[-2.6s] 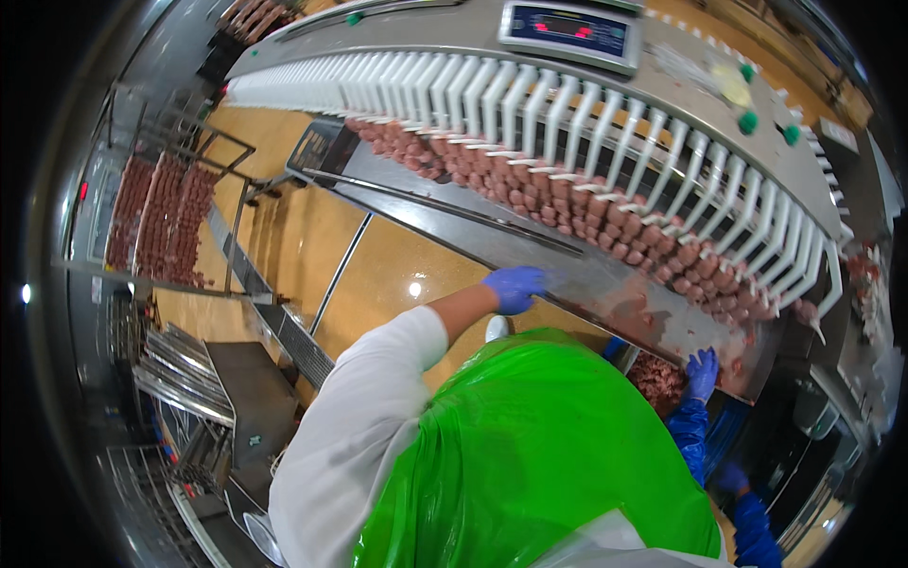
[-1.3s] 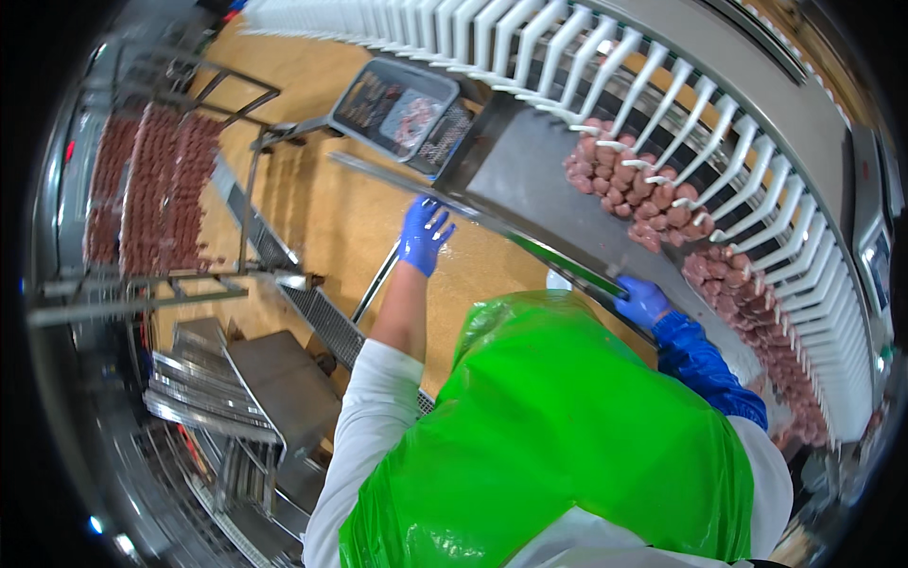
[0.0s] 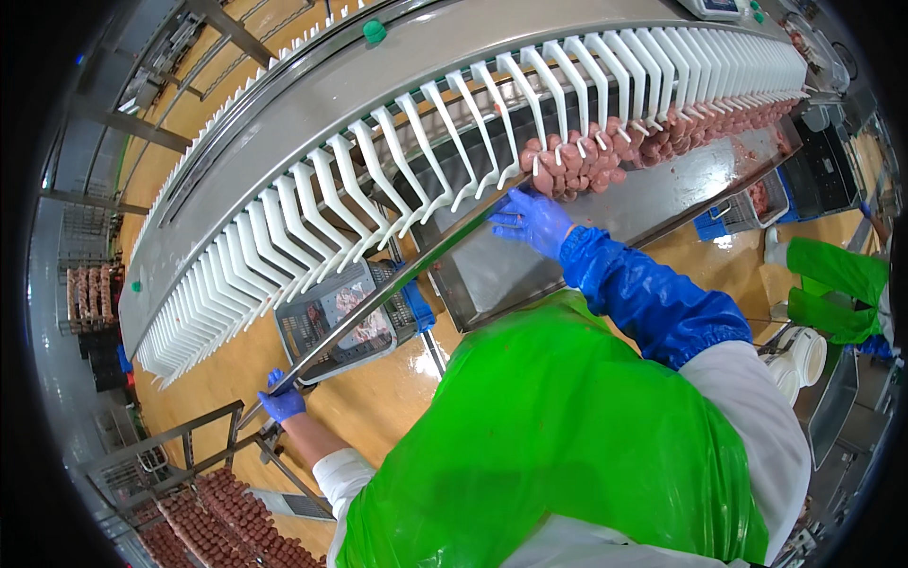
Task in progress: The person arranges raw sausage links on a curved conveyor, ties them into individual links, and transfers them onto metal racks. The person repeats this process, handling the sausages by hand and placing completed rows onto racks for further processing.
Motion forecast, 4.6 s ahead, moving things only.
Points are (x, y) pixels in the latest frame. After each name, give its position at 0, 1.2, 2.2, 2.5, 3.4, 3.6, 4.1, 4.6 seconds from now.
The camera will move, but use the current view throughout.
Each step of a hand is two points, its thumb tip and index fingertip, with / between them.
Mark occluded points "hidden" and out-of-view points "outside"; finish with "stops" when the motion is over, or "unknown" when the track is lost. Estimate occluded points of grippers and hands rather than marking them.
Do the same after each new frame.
long metal rod: (386, 290) (385, 268) (352, 312) (374, 343) (471, 279) (484, 277) (570, 227) (570, 227)
bunch of linked raw sausages: (667, 139) (667, 139) (646, 142) (638, 155) (638, 142) (640, 144) (647, 143) (651, 139)
left hand: (258, 390)/(270, 369) (267, 338)/(283, 320) (241, 379)/(256, 362) (251, 406)/(268, 392) (387, 328)/(405, 320) (401, 329)/(407, 325) (639, 169)/(636, 177) (628, 169)/(630, 175)
right hand: (516, 188)/(503, 195) (526, 213)/(519, 220) (650, 189)/(648, 182) (625, 203)/(622, 199) (642, 189)/(632, 190) (640, 211)/(629, 210) stops

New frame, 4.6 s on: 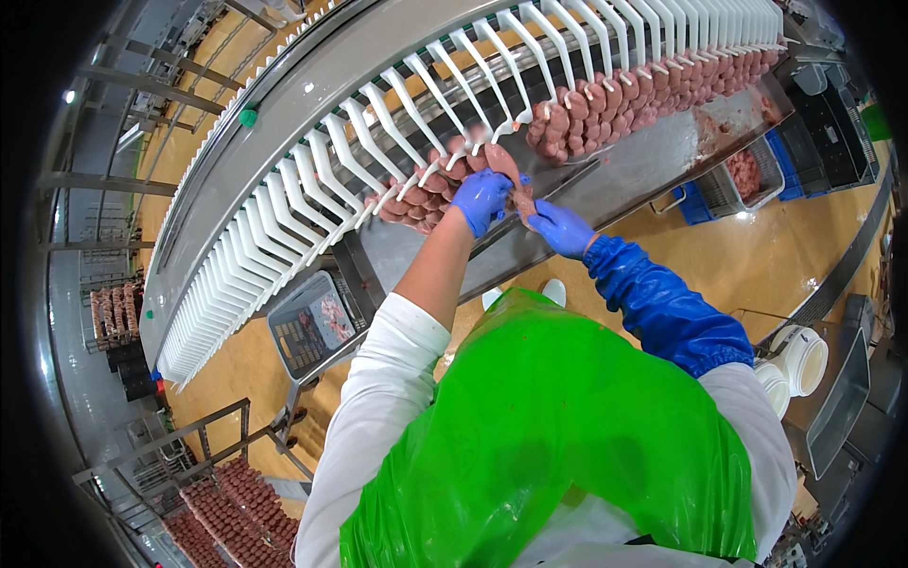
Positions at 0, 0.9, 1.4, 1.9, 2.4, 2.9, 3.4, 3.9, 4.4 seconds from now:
long metal rod: (482, 243) (482, 243) (482, 243) (482, 243) (482, 243) (482, 243) (482, 243) (473, 252) (403, 290)
bunch of linked raw sausages: (575, 128) (621, 110) (621, 109) (630, 98) (613, 107) (611, 106) (616, 105) (589, 130) (589, 130)
left hand: (507, 180)/(513, 184) (505, 175)/(506, 177) (506, 178)/(506, 180) (504, 171)/(505, 172) (514, 174)/(507, 181) (504, 179)/(504, 181) (507, 205)/(493, 209) (429, 295)/(423, 274) (352, 329)/(347, 317)
right hand: (531, 218)/(527, 214) (541, 224)/(528, 218) (544, 231)/(529, 225) (526, 198)/(522, 215) (536, 224)/(532, 216) (544, 220)/(525, 211) (547, 211)/(530, 200) (609, 234)/(603, 222) (495, 232)/(498, 228)

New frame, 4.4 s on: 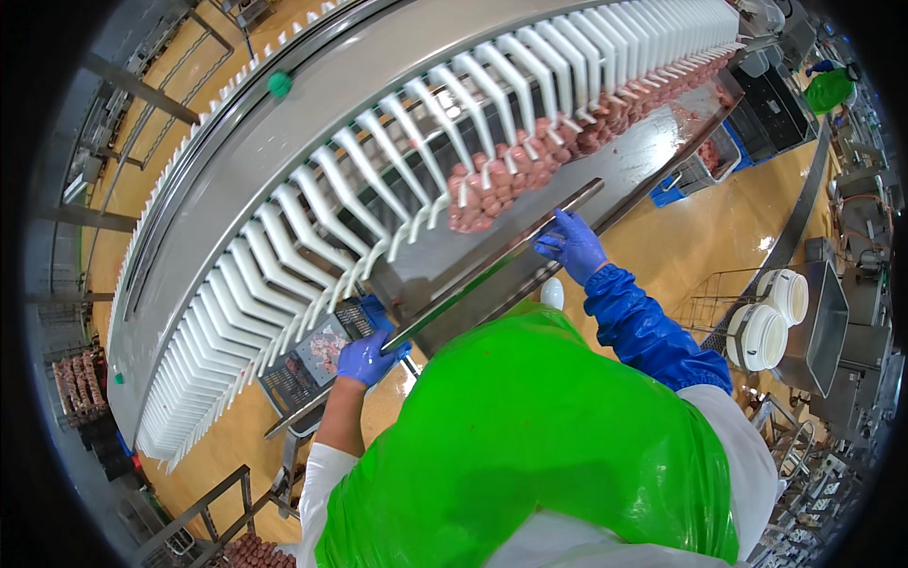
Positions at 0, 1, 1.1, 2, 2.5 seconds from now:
long metal rod: (440, 301) (356, 299) (360, 292) (357, 280) (437, 228)
left hand: (396, 354)/(385, 341) (337, 334)/(324, 315) (349, 322)/(335, 299) (291, 339)/(281, 334) (342, 322)/(329, 318)
right hand: (560, 216)/(553, 215) (445, 215)/(435, 221) (441, 218)/(430, 225) (446, 215)/(441, 219) (568, 229)/(557, 231)

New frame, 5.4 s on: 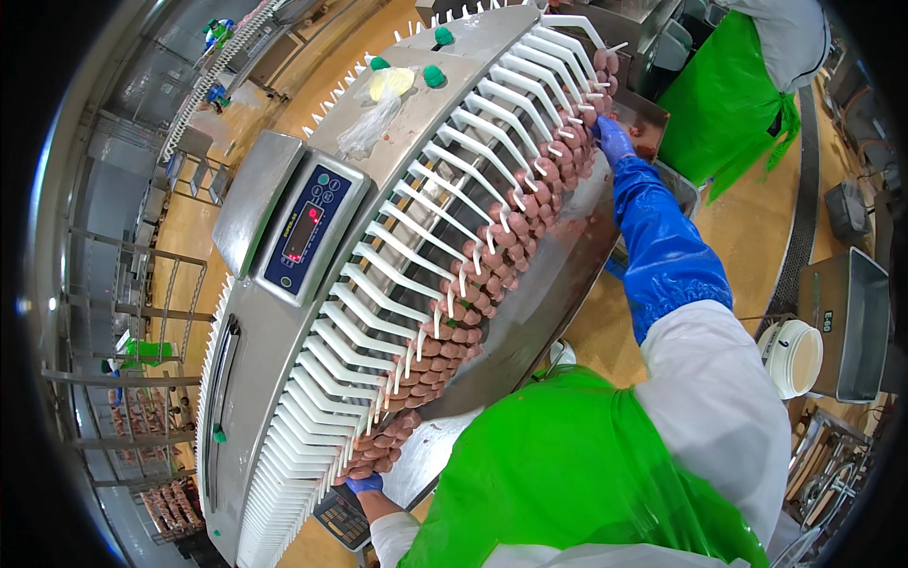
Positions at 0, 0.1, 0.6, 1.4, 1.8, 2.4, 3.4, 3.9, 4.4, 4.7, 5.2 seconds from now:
long metal rod: hidden hidden hidden (414, 392) (405, 457) (461, 403) (519, 269) (526, 279) (516, 281) (504, 280) (533, 256)
bunch of linked raw sausages: (482, 284) (486, 279) (496, 278) (413, 404) (399, 467) (457, 414) (525, 271) (530, 280) (520, 285) (510, 283) (537, 259)
left hand: (363, 458)/(354, 451) (371, 458)/(363, 453) (377, 445)/(370, 444) (333, 495)/(331, 490) (314, 525)/(306, 520) (351, 517)/(358, 516) (408, 447)/(416, 445) (427, 417)/(435, 416) (425, 417)/(433, 415) (422, 412)/(430, 411) (428, 418)/(435, 417)
right hand: (595, 126)/(590, 116) (588, 125)/(583, 120) (611, 130)/(593, 129) (604, 104)/(593, 101) (687, 115)/(666, 103) (613, 178)/(603, 175) (577, 155)/(570, 150) (563, 184)/(558, 191) (553, 189)/(545, 201) (541, 189)/(538, 193) (571, 168)/(570, 171)

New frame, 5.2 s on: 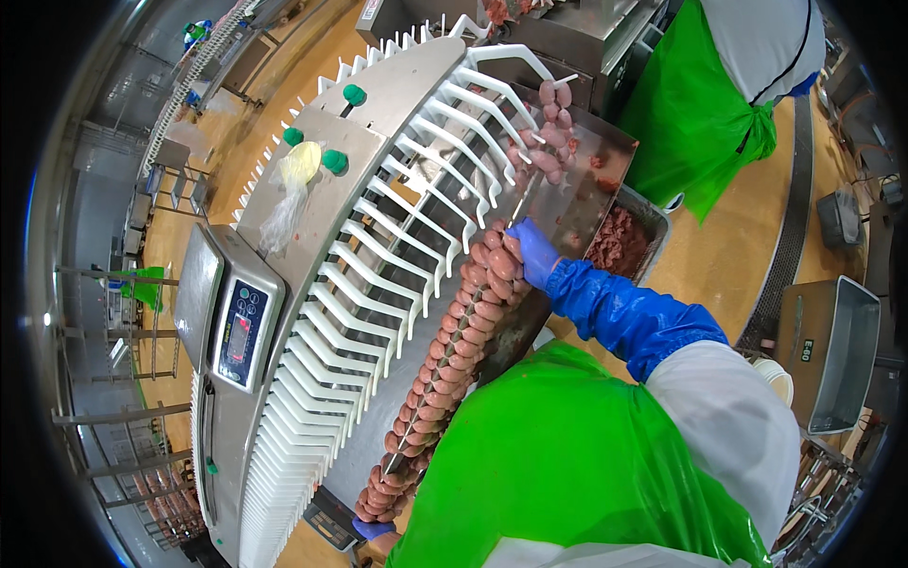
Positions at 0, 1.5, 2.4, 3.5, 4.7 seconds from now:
long metal rod: (464, 321) (473, 282) (496, 293) (385, 547) outside
bunch of linked raw sausages: (465, 328) (479, 289) (499, 300) (389, 566) outside
left hand: (378, 458)/(384, 459) (382, 452)/(387, 453) (382, 475)/(386, 476) outside outside
right hand: (503, 229)/(501, 233) (529, 162)/(515, 160) (570, 166)/(560, 167) (351, 500)/(330, 487) outside

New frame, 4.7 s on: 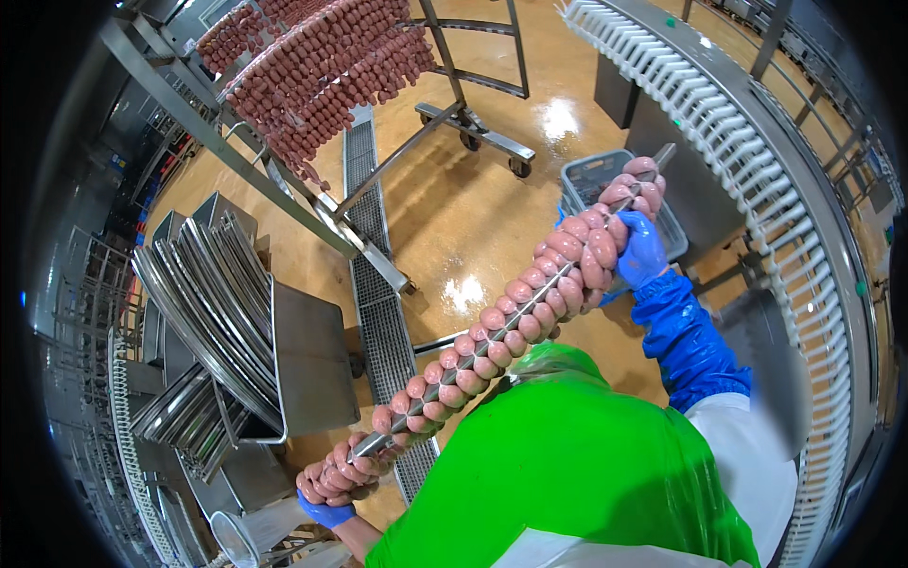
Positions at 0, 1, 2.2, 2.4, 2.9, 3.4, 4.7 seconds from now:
long metal rod: (501, 332) (416, 160) (370, 112) stops
bunch of linked raw sausages: (502, 337) (399, 128) (357, 93) (355, 90) (351, 80) (353, 93) (347, 95)
left hand: (305, 479)/(311, 484) (335, 231)/(340, 227) (289, 135)/(275, 142) (300, 134)/(292, 132) (323, 112)/(314, 105) (324, 129)/(320, 130) (334, 119)/(333, 126)
right hand: (620, 222)/(617, 217) (435, 64)/(434, 66) (428, 50)/(428, 51) (421, 50)/(426, 49) (353, 95)/(345, 96) (333, 123)/(334, 129) (337, 121)/(334, 125)

